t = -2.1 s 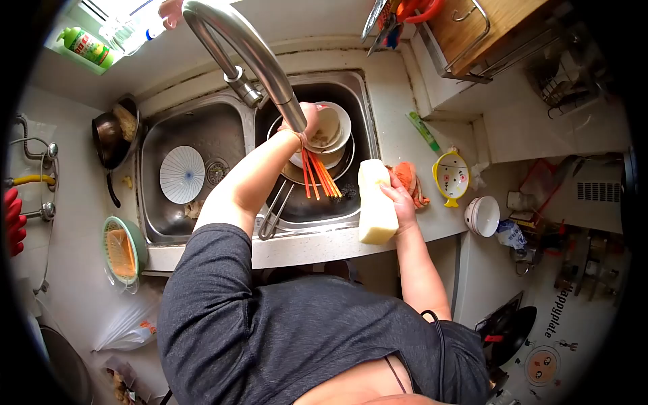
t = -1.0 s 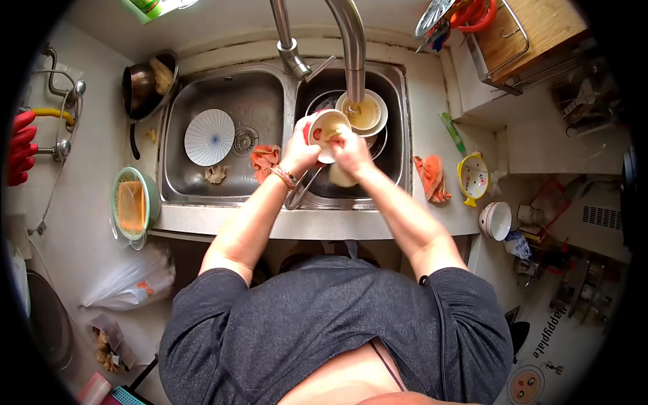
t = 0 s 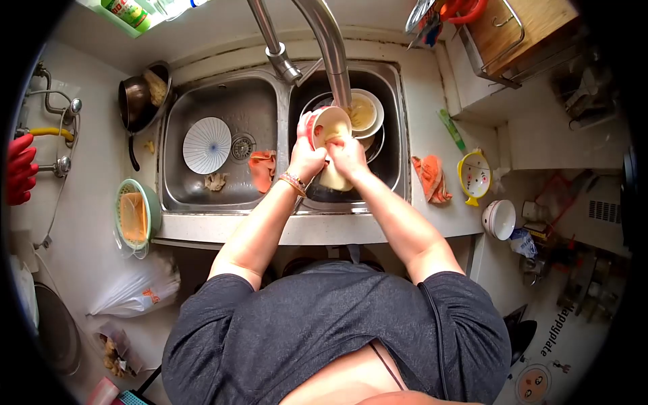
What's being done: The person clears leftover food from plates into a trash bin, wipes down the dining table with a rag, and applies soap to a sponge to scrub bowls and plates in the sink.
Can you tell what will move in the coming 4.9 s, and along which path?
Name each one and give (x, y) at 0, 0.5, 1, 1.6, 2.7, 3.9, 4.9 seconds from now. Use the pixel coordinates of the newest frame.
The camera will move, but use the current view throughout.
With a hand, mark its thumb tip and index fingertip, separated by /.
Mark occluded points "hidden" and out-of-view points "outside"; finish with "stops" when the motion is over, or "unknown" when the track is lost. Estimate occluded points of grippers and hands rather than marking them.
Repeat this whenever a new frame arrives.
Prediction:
pale yellow sponge: (335, 164) (370, 144) (354, 167) (336, 179) (391, 179) (338, 150) (346, 155)
small red and white bowl: (329, 130) (330, 144) (328, 144) (300, 136) (207, 149) stops
small white bowl: (359, 111) (359, 111) (359, 111) (359, 111) (359, 111) (325, 126) (327, 138)
left hand: (322, 148)/(313, 114) (328, 148)/(333, 146) (328, 138)/(342, 142) (297, 133)/(310, 136) (314, 106)/(307, 102) (319, 143)/(320, 124) (317, 153)/(319, 117)
right hand: (332, 143)/(329, 140) (358, 152)/(351, 132) (353, 136)/(342, 132) (336, 159)/(326, 147) (403, 161)/(402, 149) (335, 142)/(338, 125) (338, 138)/(333, 133)

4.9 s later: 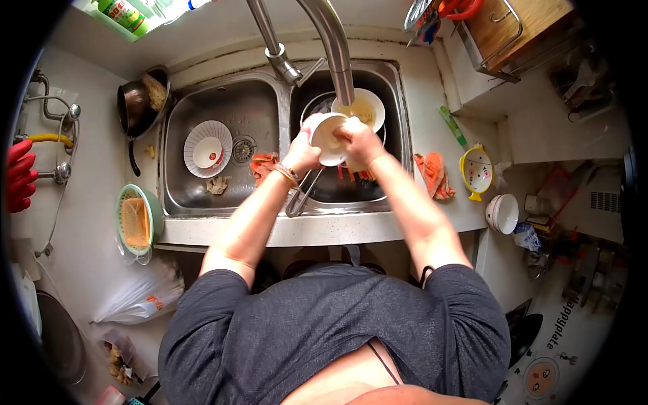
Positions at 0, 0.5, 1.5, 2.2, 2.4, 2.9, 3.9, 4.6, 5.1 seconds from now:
pale yellow sponge: (349, 154) (337, 167) (337, 129) (359, 151) (348, 169) (353, 177) hidden (376, 173) (399, 175)
small white bowl: (330, 138) (337, 127) (337, 149) (338, 147) (326, 131) (318, 140) (300, 139) (204, 150) (205, 150)
left hand: (320, 153)/(321, 116) (328, 147)/(323, 111) (321, 154)/(335, 132) (344, 148)/(349, 154) (332, 127)/(342, 132) (324, 142)/(333, 145) (285, 150)/(293, 123) (203, 162)/(204, 160) (339, 102)/(330, 103)
right hand: (340, 137)/(335, 132) (341, 141)/(336, 135) (349, 140)/(344, 139) (348, 133)/(351, 112) (354, 141)/(348, 135) (355, 157)/(345, 144) (295, 160)/(296, 158) (373, 152)/(367, 146) (402, 158)/(401, 147)

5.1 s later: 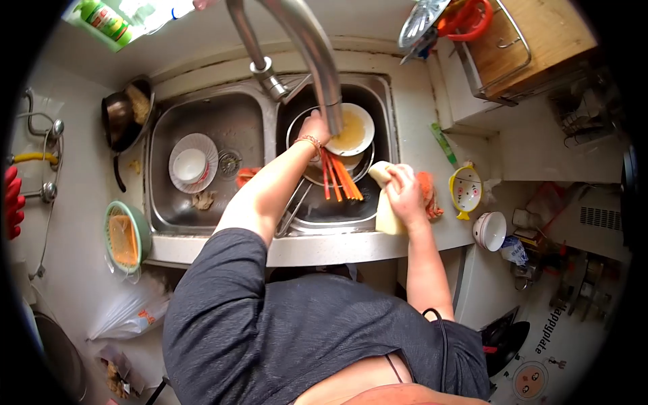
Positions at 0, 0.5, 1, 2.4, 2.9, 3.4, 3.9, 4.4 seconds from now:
pale yellow sponge: (387, 199) (400, 214) (395, 213) (321, 173) (327, 181) (324, 187) (337, 181) (343, 180)
large white bowl: (348, 130) (347, 131) (356, 146) (317, 172) (312, 167) (323, 162) (320, 172) (328, 183)
left hand: (327, 118)/(318, 118) (328, 123)/(319, 120) (338, 131)/(336, 128) (305, 186)/(309, 158) (302, 182)/(305, 160) (310, 178)/(309, 156) (311, 181)/(312, 162) (313, 174)/(316, 165)
right hand: (391, 182)/(390, 171) (403, 199)/(403, 189) (398, 196)/(398, 187) (334, 190)/(317, 182) (331, 190)/(320, 186) (333, 196)/(319, 187) (342, 192)/(328, 188) (331, 186)/(322, 175)

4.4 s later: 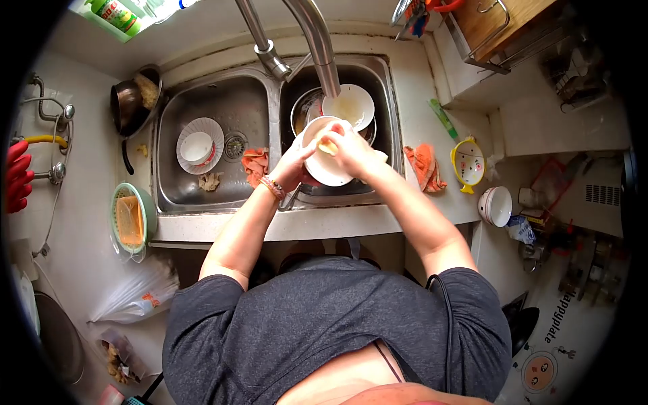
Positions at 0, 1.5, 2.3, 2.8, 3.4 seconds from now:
pale yellow sponge: (344, 150) (355, 152) (353, 164) (356, 169) (320, 166)
large white bowl: (329, 151) (330, 145) (308, 146) (321, 160) (311, 113)
left hand: (314, 141)/(318, 135) (324, 159)/(335, 156) (309, 139)/(330, 143) (316, 156)/(323, 140) (298, 112)/(307, 105)
right hand: (333, 155)/(324, 145) (347, 138)/(337, 121) (345, 142)/(341, 125) (319, 145)/(305, 137) (327, 147)/(316, 127)

